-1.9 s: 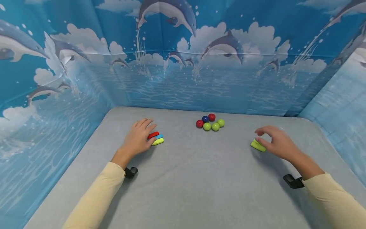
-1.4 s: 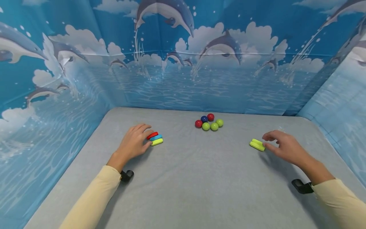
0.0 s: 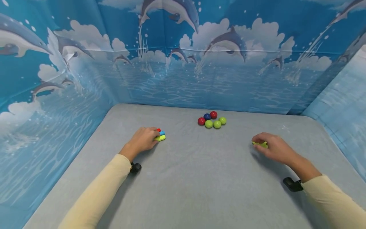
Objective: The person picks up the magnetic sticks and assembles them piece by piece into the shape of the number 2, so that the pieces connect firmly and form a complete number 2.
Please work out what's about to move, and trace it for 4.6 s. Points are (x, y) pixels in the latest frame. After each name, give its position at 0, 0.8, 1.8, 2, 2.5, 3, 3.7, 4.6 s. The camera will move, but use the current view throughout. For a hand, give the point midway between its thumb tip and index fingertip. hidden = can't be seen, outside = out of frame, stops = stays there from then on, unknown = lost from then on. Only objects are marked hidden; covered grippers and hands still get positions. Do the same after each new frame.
yellow-green magnetic stick: (161, 138) (172, 140) (207, 144) (207, 144) (209, 145) stops
green magnetic ball: (222, 120) (222, 120) (222, 120) (222, 120) (222, 120) (223, 121) (226, 139) (221, 143)
left hand: (165, 141) (178, 141) (211, 145) (212, 145) stops
right hand: (259, 144) (252, 143) (236, 132) (235, 129) (228, 121) (229, 121) (230, 138) (225, 143)

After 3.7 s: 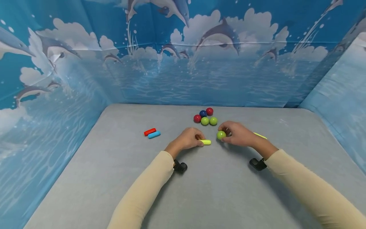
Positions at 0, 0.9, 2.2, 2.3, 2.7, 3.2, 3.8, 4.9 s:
left hand: (210, 143) (210, 141) (212, 138) (212, 138) (212, 138) (212, 138) (205, 123) (213, 126)

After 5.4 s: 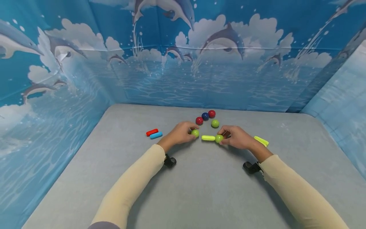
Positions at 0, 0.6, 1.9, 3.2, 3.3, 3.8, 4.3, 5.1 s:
green magnetic ball: (219, 139) (215, 137) stops
left hand: (203, 133) (198, 136) (198, 136) (198, 135) (198, 135) (200, 134) (213, 135) (213, 135)
right hand: (224, 140) (220, 137) (218, 138) (220, 136) (225, 135) (260, 143) stops

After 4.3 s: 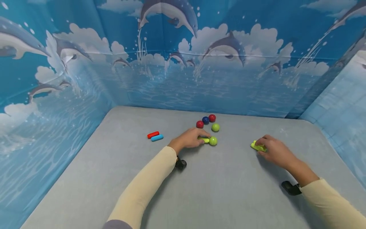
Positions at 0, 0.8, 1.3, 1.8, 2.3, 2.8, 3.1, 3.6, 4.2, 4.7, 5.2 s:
yellow-green magnetic stick: (257, 148) (256, 149) (245, 153) (230, 152) (221, 150) (219, 150) (217, 150) stops
right hand: (262, 150) (261, 150) (248, 149) (234, 148) (225, 146) (224, 146) (222, 146) (221, 145) (224, 142) (230, 126) (220, 126)

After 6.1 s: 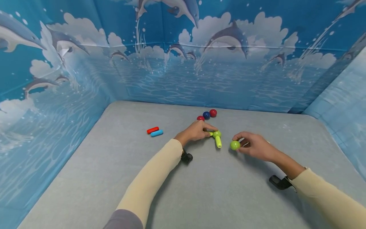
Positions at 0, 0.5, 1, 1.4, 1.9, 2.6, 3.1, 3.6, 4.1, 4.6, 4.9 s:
green magnetic ball: (235, 146) (225, 154) (220, 154) stops
light blue magnetic stick: (157, 133) (157, 133) (157, 133) (157, 133) (157, 133) (157, 133) (158, 133) (160, 133) (158, 135) (165, 137) (179, 143)
right hand: (240, 146) (232, 154) (227, 154) stops

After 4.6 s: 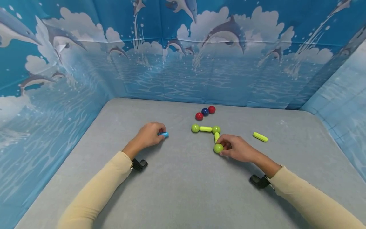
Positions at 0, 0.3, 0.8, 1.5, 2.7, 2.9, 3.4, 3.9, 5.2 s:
light blue magnetic stick: (164, 134) (178, 140) (187, 142) (196, 137) (200, 130) (200, 130) (199, 132) (200, 139) (208, 145)
left hand: (171, 136) (186, 141) (194, 142) (204, 137) (204, 128) (204, 129) (204, 131) (205, 138) (212, 144)

